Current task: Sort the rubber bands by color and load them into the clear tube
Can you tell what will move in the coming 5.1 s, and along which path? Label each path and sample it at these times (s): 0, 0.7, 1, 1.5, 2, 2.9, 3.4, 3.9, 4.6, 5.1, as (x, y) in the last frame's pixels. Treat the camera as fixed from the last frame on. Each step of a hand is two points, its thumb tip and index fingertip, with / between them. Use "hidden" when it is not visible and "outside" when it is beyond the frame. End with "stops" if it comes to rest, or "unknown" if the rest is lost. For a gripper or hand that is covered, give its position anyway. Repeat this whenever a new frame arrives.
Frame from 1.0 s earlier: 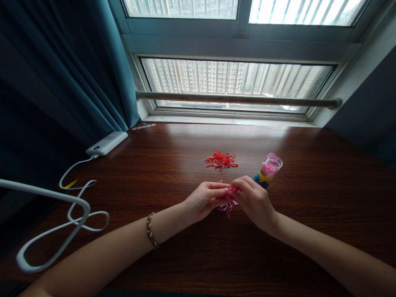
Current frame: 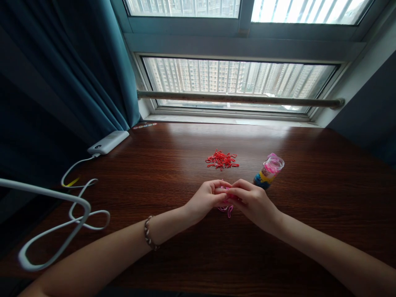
bunch of pink rubber bands: (228, 192) (231, 192) (231, 192) (231, 191) (232, 189) (280, 158) (283, 157) (283, 157) (280, 163) (280, 163)
left hand: (233, 195)/(233, 188) (232, 192)/(235, 187) (232, 193)/(233, 190) (231, 191)/(228, 185) (231, 191)/(231, 182) (227, 186)/(227, 181) (227, 184)/(227, 181) (227, 185)/(227, 181) (227, 183)/(227, 181) (224, 181)/(225, 178)
right hand: (230, 198)/(226, 198) (237, 201)/(228, 197) (239, 204)/(228, 198) (234, 193)/(230, 191) (234, 195)/(228, 197) (279, 157)/(272, 158) (284, 157)/(276, 154) (290, 159)/(280, 158) (271, 172)/(260, 153) (278, 168)/(269, 157)

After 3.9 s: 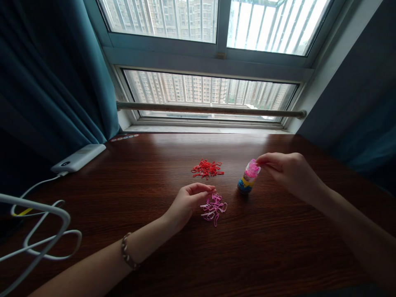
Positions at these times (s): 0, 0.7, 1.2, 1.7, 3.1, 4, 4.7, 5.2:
left hand: (211, 194)/(211, 190) (211, 192)/(211, 190) (208, 190)/(209, 187) (211, 228)/(216, 190) (216, 201)/(216, 200) (213, 199)/(214, 194) (218, 207)/(216, 189) (217, 207)/(216, 186)
right hand: (263, 166)/(256, 165) (251, 178)/(240, 161) (255, 174)/(248, 165) (214, 218)/(211, 197) (217, 205)/(214, 200) (217, 207)/(212, 206) (216, 211)/(213, 214) (219, 212)/(213, 215)

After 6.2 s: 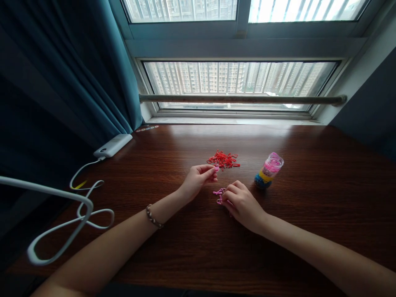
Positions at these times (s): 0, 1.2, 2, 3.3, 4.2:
bunch of pink rubber bands: (216, 170) (218, 172) (220, 173) (224, 187) (226, 187)
left hand: (217, 170)/(219, 171) (220, 173)/(221, 175) (220, 174)/(222, 176) (225, 183)/(230, 187) (227, 187)/(231, 189)
right hand: (222, 200)/(224, 203) (226, 198)/(229, 201) (225, 210)/(227, 210) (229, 187)/(224, 189) (233, 198)/(227, 196)

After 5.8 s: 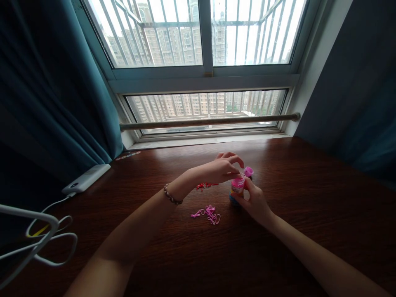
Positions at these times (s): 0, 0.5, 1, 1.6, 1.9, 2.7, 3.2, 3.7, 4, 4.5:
clear plastic tube: (237, 191) (237, 189) (237, 192) (237, 189) (236, 189) (227, 189) stops
bunch of pink rubber bands: (210, 213) (210, 213) (210, 213) (210, 213) (210, 213) (207, 213) (206, 209) (202, 209) (204, 210) (199, 192)
left hand: (240, 178)/(239, 182) (242, 173)/(244, 171) (246, 191)/(255, 169) (217, 187)/(222, 176) (203, 208)/(201, 207) (200, 208)/(197, 212) (203, 201)/(202, 202) (204, 208)/(207, 209) (203, 210)/(207, 210) (199, 194)/(200, 193)
right hand: (234, 193)/(237, 182) (235, 193)/(237, 183) (235, 194)/(236, 182) (234, 194)/(237, 182) (233, 195)/(238, 182) (213, 219)/(214, 217) (214, 212)/(210, 210) (207, 211)/(204, 210) (207, 212)/(203, 209) (211, 208)/(203, 201)

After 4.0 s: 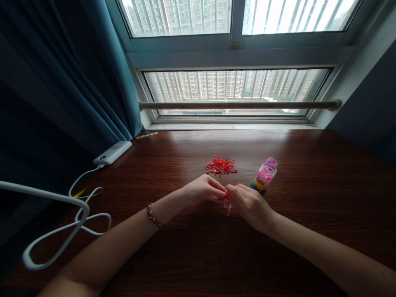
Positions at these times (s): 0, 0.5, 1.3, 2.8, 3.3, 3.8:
bunch of pink rubber bands: (226, 196) (220, 177) (226, 194) (230, 187) (266, 168) (265, 169)
left hand: (226, 195)/(229, 195) (221, 179)/(220, 178) (228, 192)/(228, 192) (231, 192)/(233, 187) stops
right hand: (230, 198)/(225, 194) (231, 194)/(224, 186) (231, 193)/(227, 192) (236, 193)/(231, 195) (275, 165)/(268, 166) (271, 166)/(265, 171)

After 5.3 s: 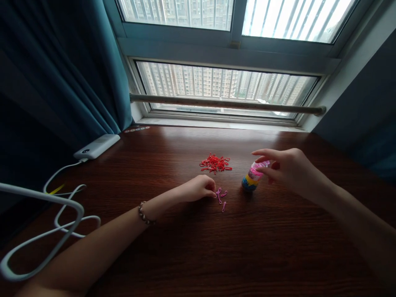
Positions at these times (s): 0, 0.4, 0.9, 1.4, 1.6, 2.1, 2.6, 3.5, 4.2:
bunch of pink rubber bands: (220, 196) (221, 197) (220, 192) (219, 182) (218, 183) (217, 182) (220, 191) (222, 189) (223, 188)
left hand: (219, 196)/(216, 196) (221, 191)/(218, 189) (218, 186)/(218, 186) (220, 182)/(223, 181) (221, 182)/(221, 179) (220, 180)/(218, 176) (224, 194)/(225, 187) (223, 191)/(224, 184) (227, 190)/(228, 184)
right hand: (261, 167)/(253, 156) (231, 195)/(228, 197) (229, 197)/(226, 200) (226, 203)/(226, 203) (226, 196)/(224, 194) (222, 202)/(220, 201) (226, 192)/(224, 191) (227, 191)/(220, 188) (227, 195)/(221, 194)

